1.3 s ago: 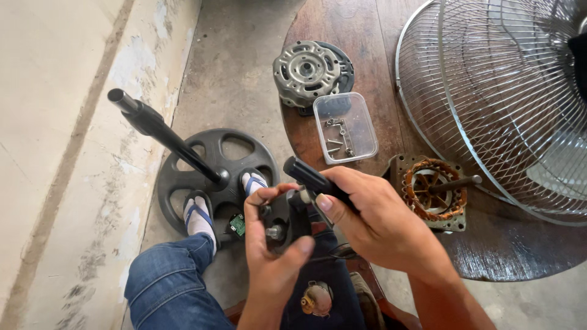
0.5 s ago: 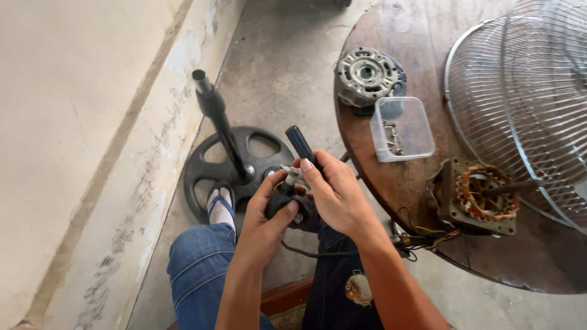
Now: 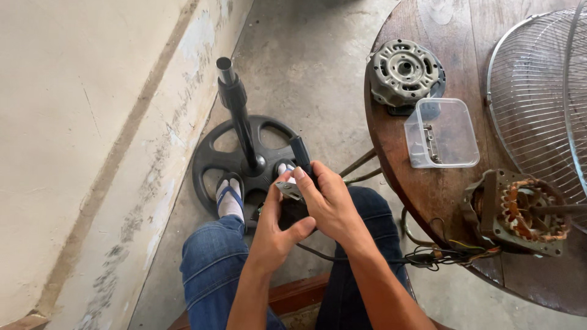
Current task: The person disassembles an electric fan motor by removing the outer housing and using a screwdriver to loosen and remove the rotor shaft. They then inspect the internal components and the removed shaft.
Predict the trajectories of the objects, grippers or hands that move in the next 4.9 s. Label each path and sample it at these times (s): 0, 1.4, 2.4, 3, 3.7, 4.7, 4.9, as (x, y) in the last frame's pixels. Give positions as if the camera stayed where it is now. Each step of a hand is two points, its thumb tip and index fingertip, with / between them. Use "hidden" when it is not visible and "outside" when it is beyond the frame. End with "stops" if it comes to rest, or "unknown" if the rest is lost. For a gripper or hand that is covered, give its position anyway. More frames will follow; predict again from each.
black-handled screwdriver: (304, 163) (342, 228) (321, 253) (309, 250) (308, 247) (302, 197) (300, 194)
black fan neck joint with metal bracket: (293, 205) (279, 220) (260, 228) (255, 226) (247, 223) (243, 206) (243, 205)
left hand: (309, 220)/(293, 174) (263, 215)/(293, 176) (255, 224)/(269, 194) (252, 220)/(266, 192) (236, 220)/(254, 188) (233, 202)/(237, 173) (236, 201)/(236, 171)
right hand: (297, 170)/(298, 182) (330, 225)/(375, 207) (318, 253)/(305, 238) (305, 261)/(299, 236) (306, 249)/(314, 235) (306, 183)/(307, 186) (308, 187)/(310, 175)

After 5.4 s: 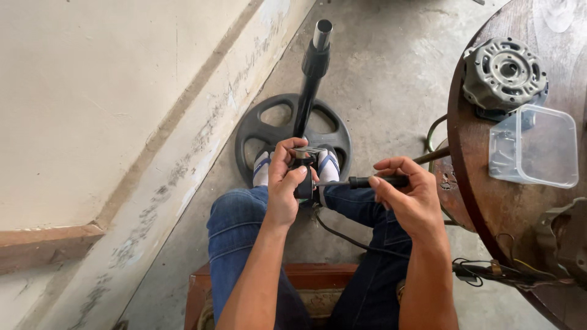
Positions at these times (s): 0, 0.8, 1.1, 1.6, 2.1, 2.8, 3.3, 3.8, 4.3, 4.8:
black-handled screwdriver: (365, 182) (362, 184) (360, 183) (365, 184) (367, 183) (370, 177) (370, 176) (361, 177) (368, 192) (369, 202)
left hand: (303, 171)/(305, 143) (304, 171)/(306, 144) (301, 172)/(304, 145) (304, 173)/(307, 146) (304, 174)/(308, 146) (296, 174)/(318, 146) (296, 172)/(298, 160) (272, 156)/(288, 157) (286, 159)/(299, 163) (294, 166)/(312, 166)
right hand: (375, 178)/(377, 168) (376, 173)/(371, 173) (371, 180)/(374, 167) (374, 179)/(379, 167) (379, 176)/(381, 166) (389, 165)/(386, 165) (388, 163)/(385, 165) (381, 172)/(377, 173) (372, 191)/(392, 186) (364, 207)/(395, 200)

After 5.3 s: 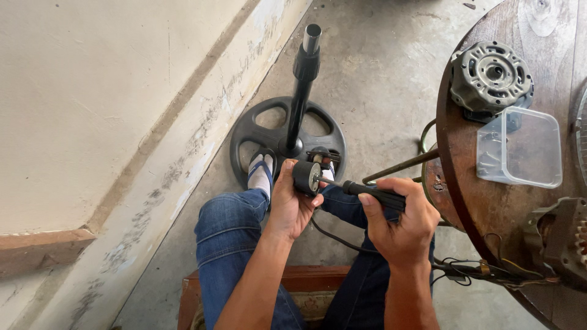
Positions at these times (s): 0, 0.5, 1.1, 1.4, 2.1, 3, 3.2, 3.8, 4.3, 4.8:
right hand: (361, 190)/(385, 182) (361, 193)/(368, 190) (374, 191)/(383, 179) (372, 189)/(392, 175) (376, 184)/(389, 172) (383, 180)/(392, 170) stops

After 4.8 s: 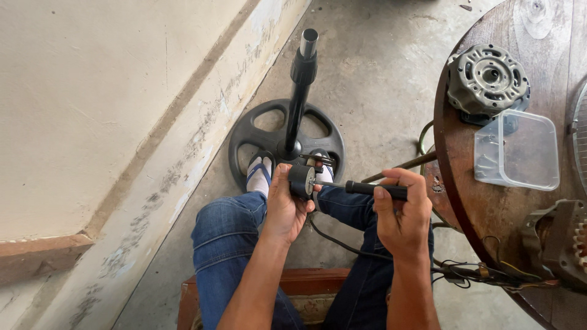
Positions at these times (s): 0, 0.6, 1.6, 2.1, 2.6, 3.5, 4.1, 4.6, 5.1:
black-handled screwdriver: (363, 188) (364, 188) (380, 188) (356, 172) (348, 167) (351, 165) (347, 163) stops
black fan neck joint with metal bracket: (305, 179) (305, 180) (336, 197) (309, 183) (309, 181) (310, 182) (303, 176) (301, 175) (310, 180)
left hand: (281, 166)/(295, 168) (283, 165)/(297, 170) (319, 183)/(345, 189) (288, 174)/(315, 171) (291, 172)/(318, 169) (290, 174)/(318, 170) (284, 167)/(314, 161) (281, 167)/(311, 160) (289, 172)/(319, 169)
right hand: (377, 186)/(388, 174) (377, 186)/(389, 171) (377, 189)/(420, 181) (360, 173)/(395, 164) (339, 174)/(386, 156) (349, 168)/(387, 155) (348, 164)/(387, 158) (345, 165)/(383, 161) (347, 169)/(380, 152)

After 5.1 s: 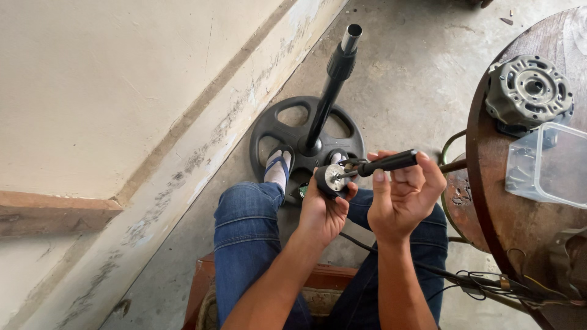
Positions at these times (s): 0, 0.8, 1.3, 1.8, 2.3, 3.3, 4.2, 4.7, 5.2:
black-handled screwdriver: (378, 166) (386, 166) (378, 158) (371, 169) (370, 177) (367, 173) (363, 177) (366, 175) (369, 175)
black fan neck joint with metal bracket: (335, 178) (339, 180) (330, 178) (322, 185) stops
left hand: (315, 167)/(345, 168) (317, 169)/(345, 172) (310, 168)/(340, 168) (304, 173)/(331, 173) (309, 179)/(336, 181) stops
right hand: (379, 170)/(416, 156) (386, 170)/(423, 154) (372, 166)/(414, 140) (370, 169)/(410, 155) (357, 181)/(402, 165) (358, 179)/(371, 158) (354, 181)/(371, 162) (359, 179)/(376, 159) (361, 179)/(381, 156)

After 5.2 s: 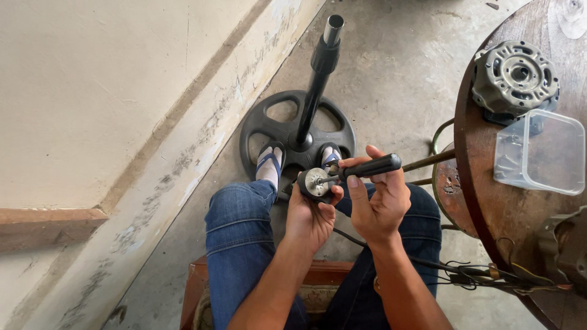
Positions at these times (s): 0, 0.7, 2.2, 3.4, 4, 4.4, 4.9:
black-handled screwdriver: (360, 170) (362, 171) (359, 175) (362, 179) stops
right hand: (351, 173)/(371, 149) (352, 173)/(376, 147) (345, 176)/(363, 150) (356, 181)/(400, 172) (360, 187)/(404, 180) (369, 182)/(404, 171) (366, 182)/(405, 172)

